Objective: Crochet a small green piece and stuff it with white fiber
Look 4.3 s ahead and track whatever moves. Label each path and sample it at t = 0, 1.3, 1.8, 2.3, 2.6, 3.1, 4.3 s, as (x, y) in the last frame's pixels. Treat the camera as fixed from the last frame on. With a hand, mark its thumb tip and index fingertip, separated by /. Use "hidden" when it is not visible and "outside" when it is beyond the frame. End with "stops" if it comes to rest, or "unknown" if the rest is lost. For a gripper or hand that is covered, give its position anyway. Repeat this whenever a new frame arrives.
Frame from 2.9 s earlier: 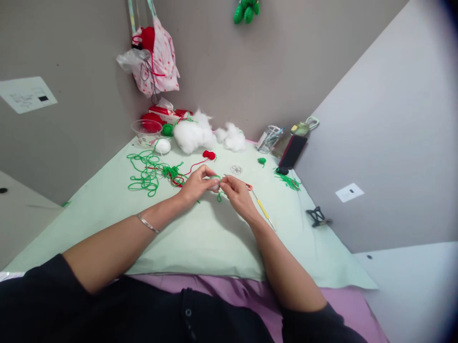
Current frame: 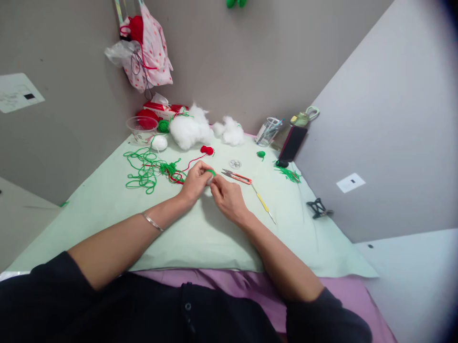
small green crochet piece: (212, 173) (209, 168) (212, 171) (213, 172) (212, 175) (202, 160) (215, 174)
small tuft of white fiber: (210, 181) (209, 176) (215, 180) (216, 181) (210, 176) (200, 168) (214, 182)
yellow crochet hook: (263, 202) (270, 198) (255, 199) (235, 201) hidden hidden (263, 192)
left hand: (214, 176)/(211, 171) (212, 168)/(206, 165) (216, 174)/(210, 169) (217, 176)/(211, 171) (213, 178)/(211, 173) (204, 162)/(206, 158) (216, 177)/(216, 173)
right hand: (212, 184)/(212, 189) (253, 174)/(247, 173) (218, 181)/(214, 185) (217, 179)/(220, 184) (212, 185)/(215, 187) (224, 183)/(217, 179) (217, 178)/(223, 187)

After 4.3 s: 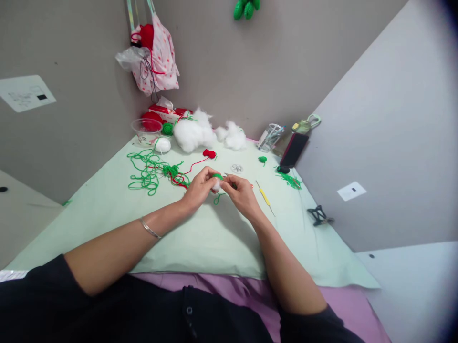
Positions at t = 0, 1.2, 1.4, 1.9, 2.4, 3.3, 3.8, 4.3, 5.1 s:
small tuft of white fiber: (216, 186) (217, 186) (214, 188) (221, 182) (220, 184) (220, 180) (215, 174) (218, 176) hidden
left hand: (219, 180)/(219, 177) (223, 181)/(215, 177) (219, 181)/(212, 177) (222, 179)/(216, 176) (221, 181)/(217, 175) (221, 179)/(216, 174) (220, 175)/(215, 171) (219, 174)/(217, 167) (221, 177)/(219, 170)
right hand: (220, 181)/(225, 191) (221, 184)/(222, 191) (217, 188)/(218, 191) (221, 180)/(225, 189) (217, 178)/(221, 190) (220, 176)/(224, 186) (216, 182)/(218, 189) (222, 177)/(221, 172) (219, 178)/(220, 189)

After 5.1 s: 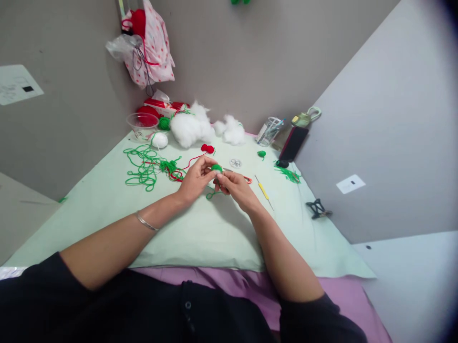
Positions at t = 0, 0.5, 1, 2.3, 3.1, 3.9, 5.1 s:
small tuft of white fiber: hidden hidden (208, 171) (213, 176) hidden hidden (219, 178)
yellow crochet hook: (263, 191) (263, 191) hidden (236, 195) (235, 197) hidden (263, 191)
left hand: (220, 172)/(217, 165) (219, 173)/(215, 167) (212, 166)/(209, 163) (218, 175)/(219, 168) (210, 173)/(218, 168) (211, 164)/(214, 164) (221, 174)/(216, 172)
right hand: (217, 173)/(219, 184) (215, 176)/(218, 186) (248, 175)/(244, 173) (221, 179)/(215, 180) (217, 178)/(208, 179) (248, 176)/(245, 175) (219, 174)/(224, 184)

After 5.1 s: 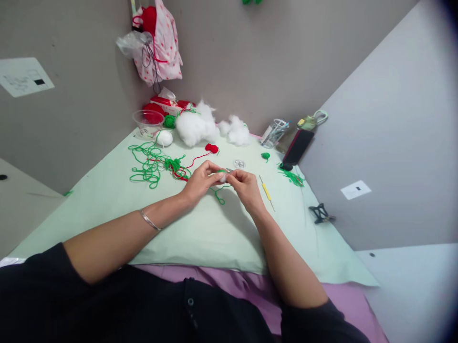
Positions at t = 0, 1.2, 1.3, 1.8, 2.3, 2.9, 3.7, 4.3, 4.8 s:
right hand: (223, 174)/(228, 185) (222, 180)/(224, 186) (220, 181)/(221, 187) (231, 173)/(236, 175) (222, 176)/(226, 184) (221, 181)/(221, 187) (222, 178)/(223, 186) (224, 174)/(229, 183) (221, 179)/(222, 186)

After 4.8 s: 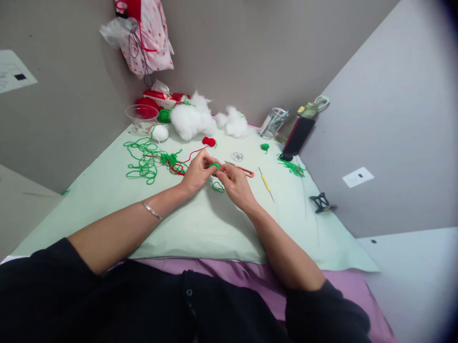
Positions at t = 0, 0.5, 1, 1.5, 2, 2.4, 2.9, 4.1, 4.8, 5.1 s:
yellow crochet hook: (266, 183) (266, 183) (266, 183) (266, 183) (266, 183) (266, 183) (266, 183) (240, 180) (229, 179) (229, 181)
left hand: (219, 169)/(212, 162) (221, 165)/(219, 163) (225, 167)/(226, 166) (218, 165)/(209, 158) (219, 165)/(220, 158) (221, 164)/(220, 157) (226, 168)/(225, 161) (217, 165)/(219, 160) stops
right hand: (217, 172)/(219, 179) (226, 163)/(230, 167) (220, 168)/(226, 177) (217, 171)/(215, 179) (212, 175)/(212, 183) (224, 162)/(224, 169) (222, 166)/(228, 172) (232, 166)/(227, 164) (220, 171)/(217, 173) (219, 169)/(216, 173)

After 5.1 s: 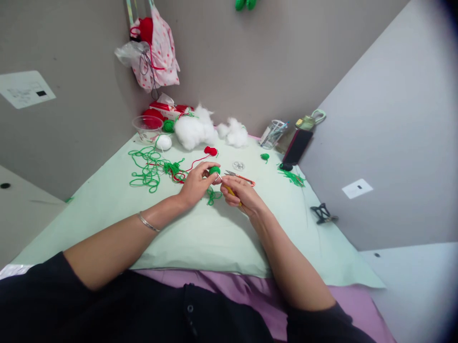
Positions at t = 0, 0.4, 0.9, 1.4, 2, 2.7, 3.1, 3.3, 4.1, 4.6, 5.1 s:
small green crochet piece: (214, 171) (218, 172) (218, 175) (214, 167) (217, 170) (215, 173) (209, 162) (210, 164) (218, 176) (218, 178) (221, 179)
yellow crochet hook: (232, 192) (237, 202) (235, 198) (232, 193) (235, 192) (234, 195) (244, 195) (250, 195) (272, 196) stops
left hand: (219, 175)/(221, 168) (220, 175)/(224, 172) (216, 179)/(224, 175) (217, 169)/(217, 165) (221, 174)/(221, 168) (215, 176)/(222, 170) (214, 166)/(213, 160) (215, 165)/(211, 162) (226, 179)/(224, 173) (223, 181)/(223, 177) (224, 179)/(225, 180)
right hand: (221, 179)/(218, 184) (223, 176)/(222, 184) (218, 184)/(218, 189) (221, 179)/(216, 184) (225, 175)/(220, 181) (221, 180)/(217, 185) (236, 182)/(229, 184) (258, 175)/(254, 176) (223, 176)/(227, 184) (223, 183)/(222, 189) (220, 185)/(225, 188)

